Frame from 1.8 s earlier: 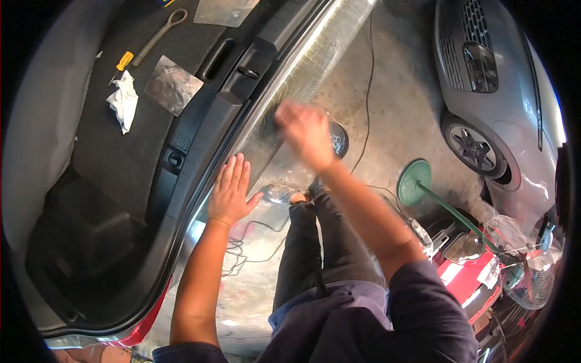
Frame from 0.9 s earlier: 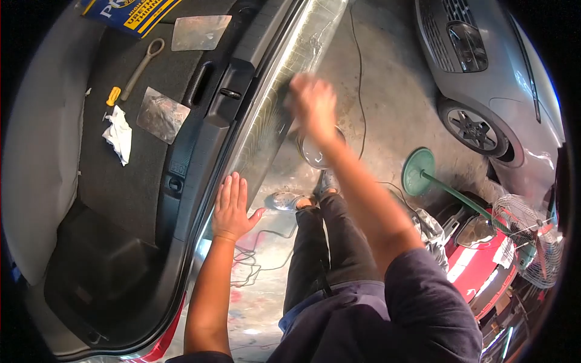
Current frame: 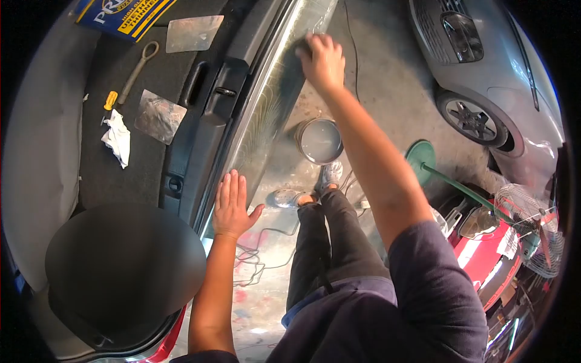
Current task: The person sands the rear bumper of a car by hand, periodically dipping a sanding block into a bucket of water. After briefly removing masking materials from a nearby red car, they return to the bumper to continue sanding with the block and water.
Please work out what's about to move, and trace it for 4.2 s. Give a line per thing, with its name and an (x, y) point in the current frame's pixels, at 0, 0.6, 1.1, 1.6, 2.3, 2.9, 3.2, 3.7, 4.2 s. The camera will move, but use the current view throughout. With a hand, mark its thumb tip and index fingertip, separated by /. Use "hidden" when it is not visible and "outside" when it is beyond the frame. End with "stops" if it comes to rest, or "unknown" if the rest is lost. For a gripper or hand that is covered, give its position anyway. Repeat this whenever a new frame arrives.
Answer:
black sanding block wrapped in sandpaper: (306, 46) (287, 91) (275, 123) (283, 117) (325, 21) (329, 22) (300, 87) (303, 80) (302, 91)
right hand: (300, 53)/(306, 37) (284, 99)/(289, 75) (271, 132)/(276, 107) (273, 123)/(285, 100) (317, 19)/(332, 11) (320, 23)/(336, 16) (286, 94)/(303, 76) (295, 86)/(309, 69) (294, 97)/(307, 79)

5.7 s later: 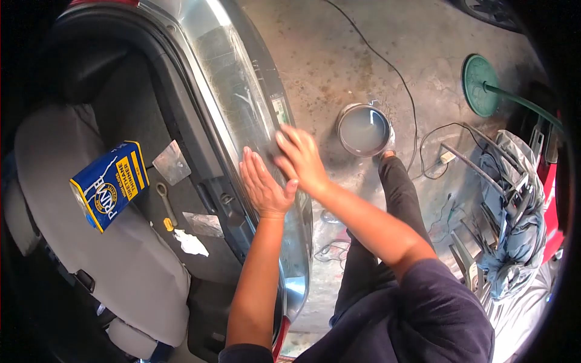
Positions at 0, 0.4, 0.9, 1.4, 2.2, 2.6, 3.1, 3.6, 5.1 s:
black sanding block wrapped in sandpaper: (281, 150) (253, 65) (237, 55) (219, 32) (398, 156) (392, 142) (363, 130) (370, 134) (217, 60)
right hand: (277, 160)/(278, 135) (246, 74)/(253, 53) (229, 64)/(236, 41) (211, 41)/(213, 20) (395, 165)/(399, 144) (390, 142)/(389, 139) (360, 120)/(361, 128) (367, 120)/(370, 127) (229, 68)/(210, 61)

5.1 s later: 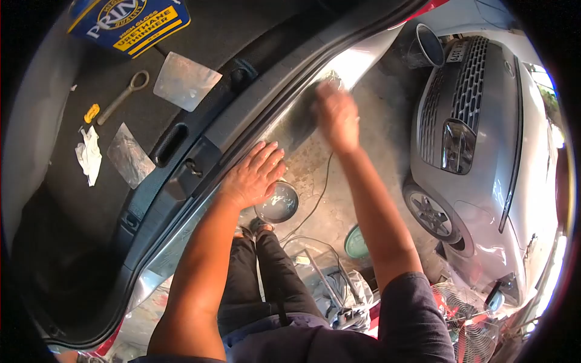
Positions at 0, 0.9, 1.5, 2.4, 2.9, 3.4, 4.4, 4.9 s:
black sanding block wrapped in sandpaper: (321, 96) (316, 100) (301, 133) (323, 91) (317, 105) (300, 139) (307, 141) (333, 106)
left hand: (274, 185)/(281, 165) (275, 183)/(277, 159) (275, 183)/(281, 157) (273, 184)/(280, 157) (273, 184)/(281, 155) (274, 185)/(282, 156) (277, 187)/(288, 151) (282, 194)/(291, 154)
right hand: (316, 108)/(320, 91) (310, 104)/(325, 88) (301, 139)/(311, 120) (312, 103)/(326, 87) (311, 112)/(324, 95) (297, 139)/(309, 122) (299, 141)/(318, 130) (321, 104)/(339, 98)

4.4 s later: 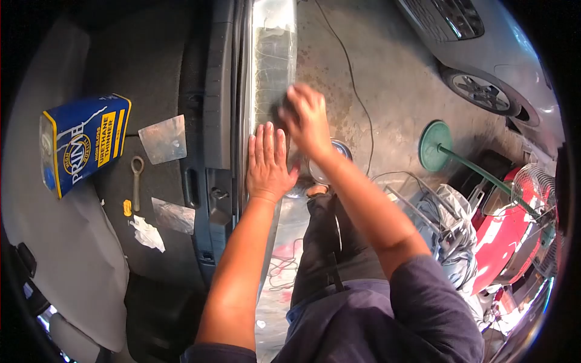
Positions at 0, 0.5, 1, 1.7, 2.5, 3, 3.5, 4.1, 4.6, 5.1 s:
black sanding block wrapped in sandpaper: (290, 107) (288, 58) (292, 41) (292, 122) (288, 47) (281, 77) (290, 97) (289, 106) (280, 84) (282, 36)
left hand: (297, 162)/(278, 128) (305, 166)/(281, 130) (308, 170)/(281, 131) (308, 171)/(282, 131) (309, 172)/(281, 132) (308, 172)/(282, 133) (308, 170)/(280, 132) (306, 163)/(278, 128) (307, 166)/(278, 129) (306, 169)/(275, 138)
right hand: (283, 111)/(290, 90) (277, 66)/(288, 47) (279, 48)/(292, 32) (284, 126)/(296, 107) (277, 52)/(289, 37) (273, 85)/(283, 64) (280, 106)/(290, 84) (293, 118)/(292, 98) (287, 96)/(285, 74) (285, 45)/(281, 30)

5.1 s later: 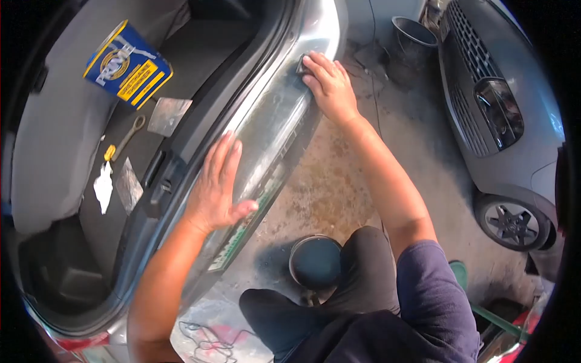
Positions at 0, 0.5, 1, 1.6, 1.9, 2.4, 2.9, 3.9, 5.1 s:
black sanding block wrapped in sandpaper: (305, 67) (298, 92) hidden hidden hidden hidden (261, 165) (338, 168) (318, 174)
left hand: (259, 207)/(239, 142) (230, 255)/(203, 214) (215, 264)/(175, 219) (195, 284)/(165, 234) (206, 281)/(172, 240) (211, 277)/(177, 242) (216, 272)/(181, 240) (301, 163)/(281, 127) (294, 225)/(288, 224)
right hand: (306, 79)/(305, 60) (296, 100)/(294, 83) (235, 177)/(228, 162) (231, 218)/(209, 219) (219, 230)/(201, 226) (227, 228)/(210, 230) (267, 164)/(259, 151) (349, 155)/(350, 142) (324, 156)/(318, 155)

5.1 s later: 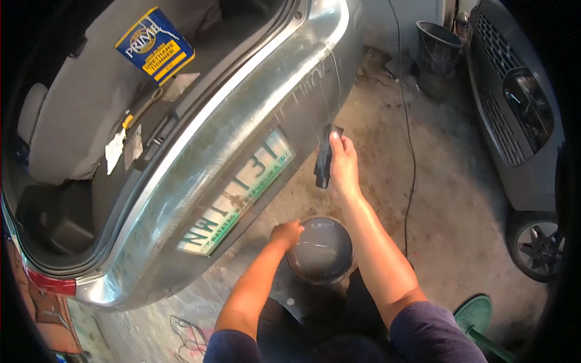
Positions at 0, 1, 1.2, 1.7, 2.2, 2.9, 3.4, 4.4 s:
black sanding block wrapped in sandpaper: (326, 157) (320, 154) (314, 155) (317, 178) (319, 242) (322, 219) (301, 233) (288, 226)
left hand: (303, 227)/(297, 226) (226, 200)/(232, 196) (174, 189)/(176, 168) (137, 290)/(116, 268) (170, 248)/(135, 227) (339, 258)/(337, 256) (156, 207)/(157, 209) (283, 234)/(281, 228)
right hand: (333, 134)/(328, 137) (328, 128)/(321, 133) (319, 131)/(314, 136) (304, 162)/(306, 167) (311, 251)/(320, 242) (305, 224)/(315, 217) (283, 237)/(291, 229) (307, 208)/(311, 224)

